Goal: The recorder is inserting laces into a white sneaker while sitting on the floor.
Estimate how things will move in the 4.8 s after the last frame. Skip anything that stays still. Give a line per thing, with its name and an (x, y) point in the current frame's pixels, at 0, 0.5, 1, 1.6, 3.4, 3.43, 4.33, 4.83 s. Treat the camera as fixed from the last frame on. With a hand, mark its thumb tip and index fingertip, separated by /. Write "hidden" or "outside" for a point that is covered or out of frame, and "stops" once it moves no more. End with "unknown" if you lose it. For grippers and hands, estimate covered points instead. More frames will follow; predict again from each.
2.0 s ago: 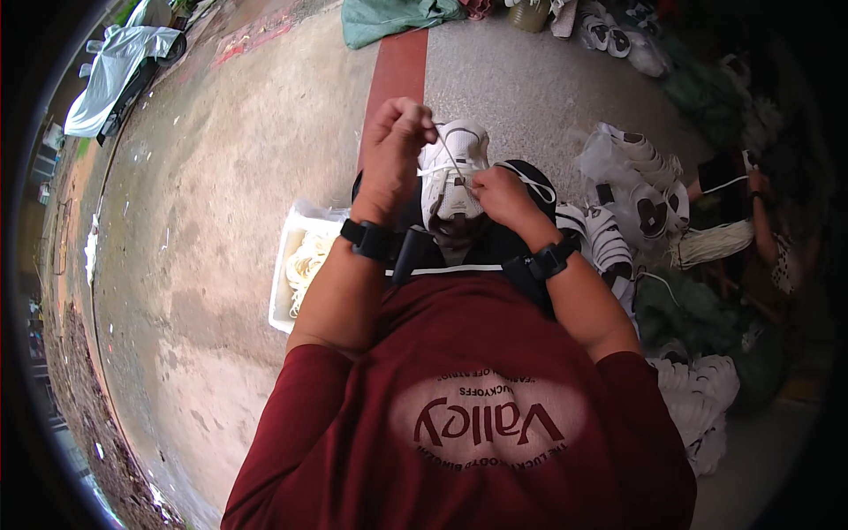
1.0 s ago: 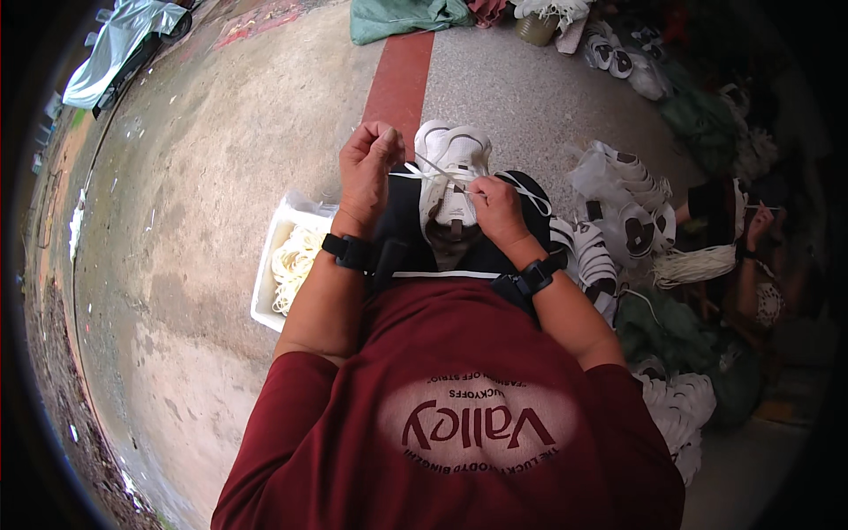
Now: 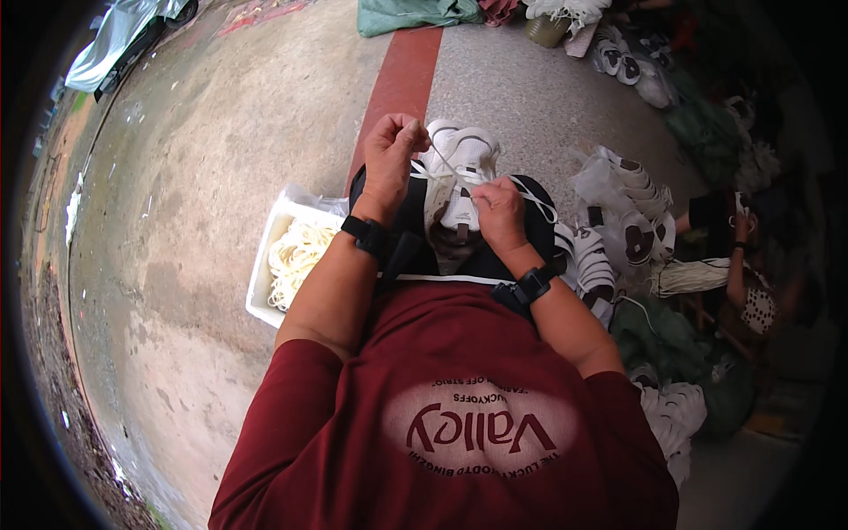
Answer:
white shoelace: (458, 175) (471, 187) (465, 182) (465, 181) (469, 174) (471, 175) (468, 184) (478, 187)
left hand: (417, 124)/(418, 125) (450, 193)/(455, 180) (451, 210)/(447, 207) (455, 210)/(449, 207) (447, 177)/(449, 182) (451, 173)/(454, 180) (443, 180)/(440, 178) (476, 171)/(469, 176)
right hand: (478, 195)/(475, 195) (483, 197)/(483, 194) (481, 195)/(482, 198) (473, 195)/(478, 198) (475, 183)/(473, 189) (478, 181)/(476, 189) (495, 202)/(498, 193) (485, 202)/(491, 195)

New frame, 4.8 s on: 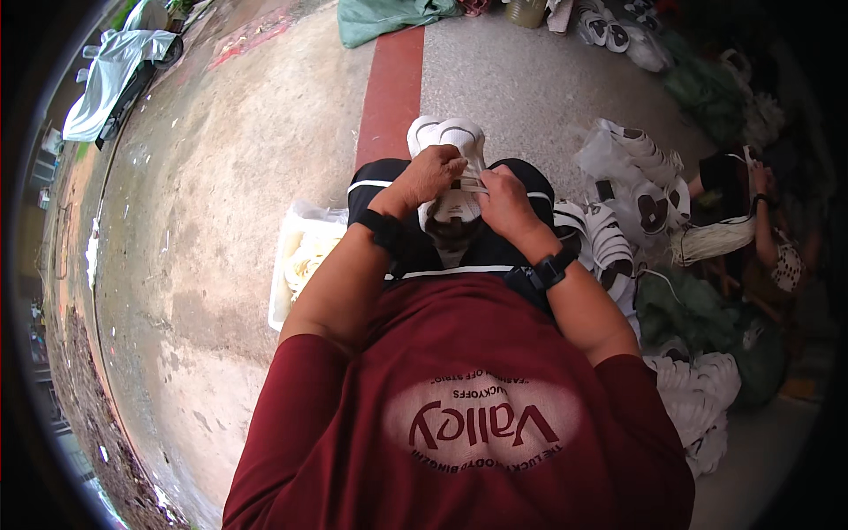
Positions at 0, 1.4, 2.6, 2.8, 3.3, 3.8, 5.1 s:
white shoelace: (468, 178) (452, 175) (454, 172) (449, 179) (457, 176) stops
left hand: (463, 162)/(458, 169) (434, 198)/(425, 197) (437, 188)/(426, 184) (405, 188)/(397, 191) (419, 202)/(411, 193) (444, 191)/(446, 184) (440, 206)/(437, 203)

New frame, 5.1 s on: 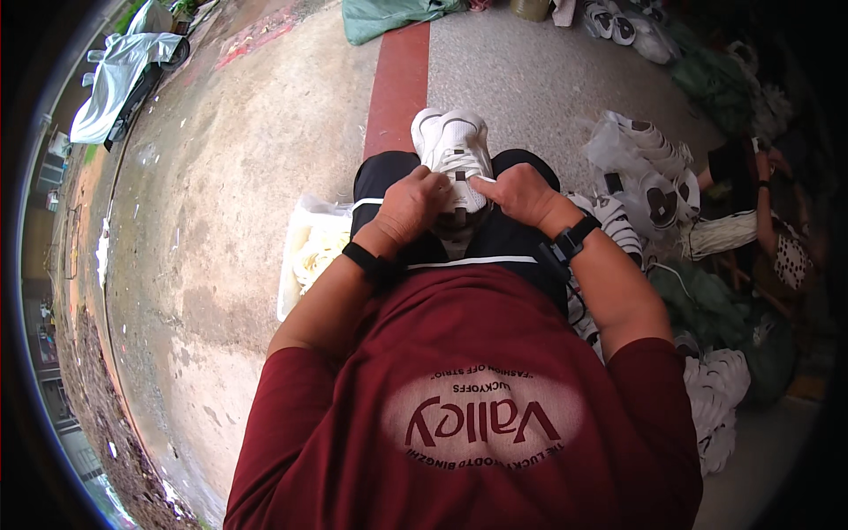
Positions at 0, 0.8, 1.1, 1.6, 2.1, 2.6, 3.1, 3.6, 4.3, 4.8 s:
left hand: (444, 196)/(441, 193) (295, 260)/(293, 263) (300, 280)/(297, 283) (418, 200)/(414, 206) (423, 185)/(418, 191) (470, 194)/(465, 197) (479, 181)/(470, 184) (407, 189)/(400, 196) (436, 173)/(431, 169) (443, 188)/(440, 185)
right hand: (493, 189)/(474, 180) (623, 248)/(622, 249) (619, 275)/(619, 276) (498, 189)/(508, 191) (480, 173)/(490, 175) (481, 187)/(486, 181) (485, 184)/(487, 183) (444, 187)/(447, 188) (453, 186)/(446, 186) (452, 182)/(450, 181)

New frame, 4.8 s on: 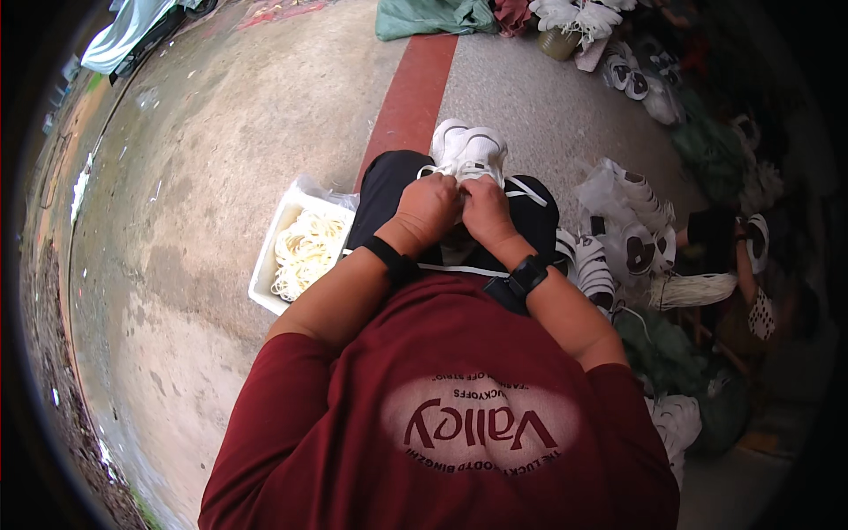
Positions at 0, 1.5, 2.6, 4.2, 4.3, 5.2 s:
white shoelace: (473, 170) (512, 193) (472, 191) (489, 183) stops
left hand: (456, 196)/(452, 193) (488, 203)/(474, 198) (338, 200)/(340, 198) (478, 208)/(476, 210) (478, 207)/(476, 210) (492, 209)/(487, 212)
right hand: (466, 192)/(463, 191) (547, 201)/(549, 213) (577, 238)/(580, 240) (496, 206)/(500, 210) (495, 209)/(499, 212) (502, 212)/(500, 212)

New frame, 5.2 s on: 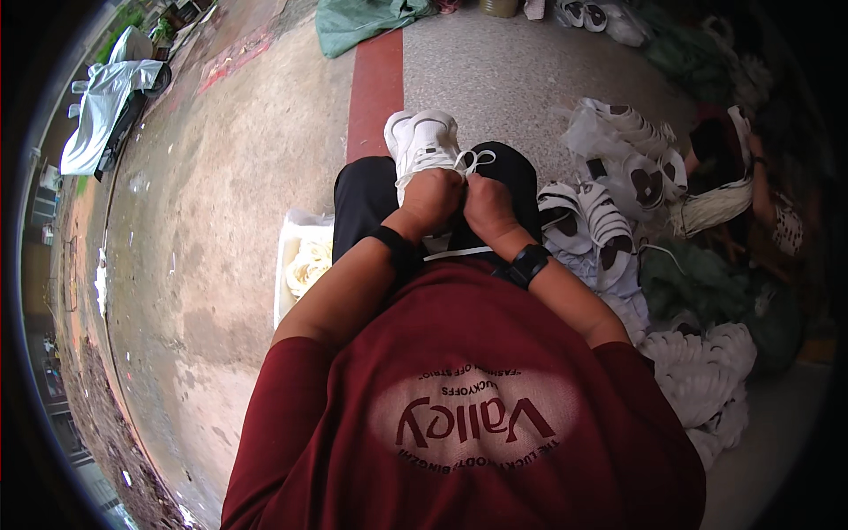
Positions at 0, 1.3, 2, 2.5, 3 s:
white sneaker with dark trim: (435, 167) (434, 172) (437, 172) (442, 169) (496, 123)
white shoelace: (447, 160) (432, 163) (435, 169) (440, 164) (498, 87)
white sneaker with dark trim: (398, 134) (398, 134) (398, 134) (398, 134) (427, 163)
left hand: (460, 188)/(458, 192) (408, 183)/(407, 179) (414, 200)/(402, 176) (407, 186)/(385, 161) (443, 208)/(439, 198)
right hand: (471, 188)/(470, 188) (428, 197)/(420, 197) (437, 217)/(438, 222) (445, 229)/(447, 221) (515, 142)/(510, 114)

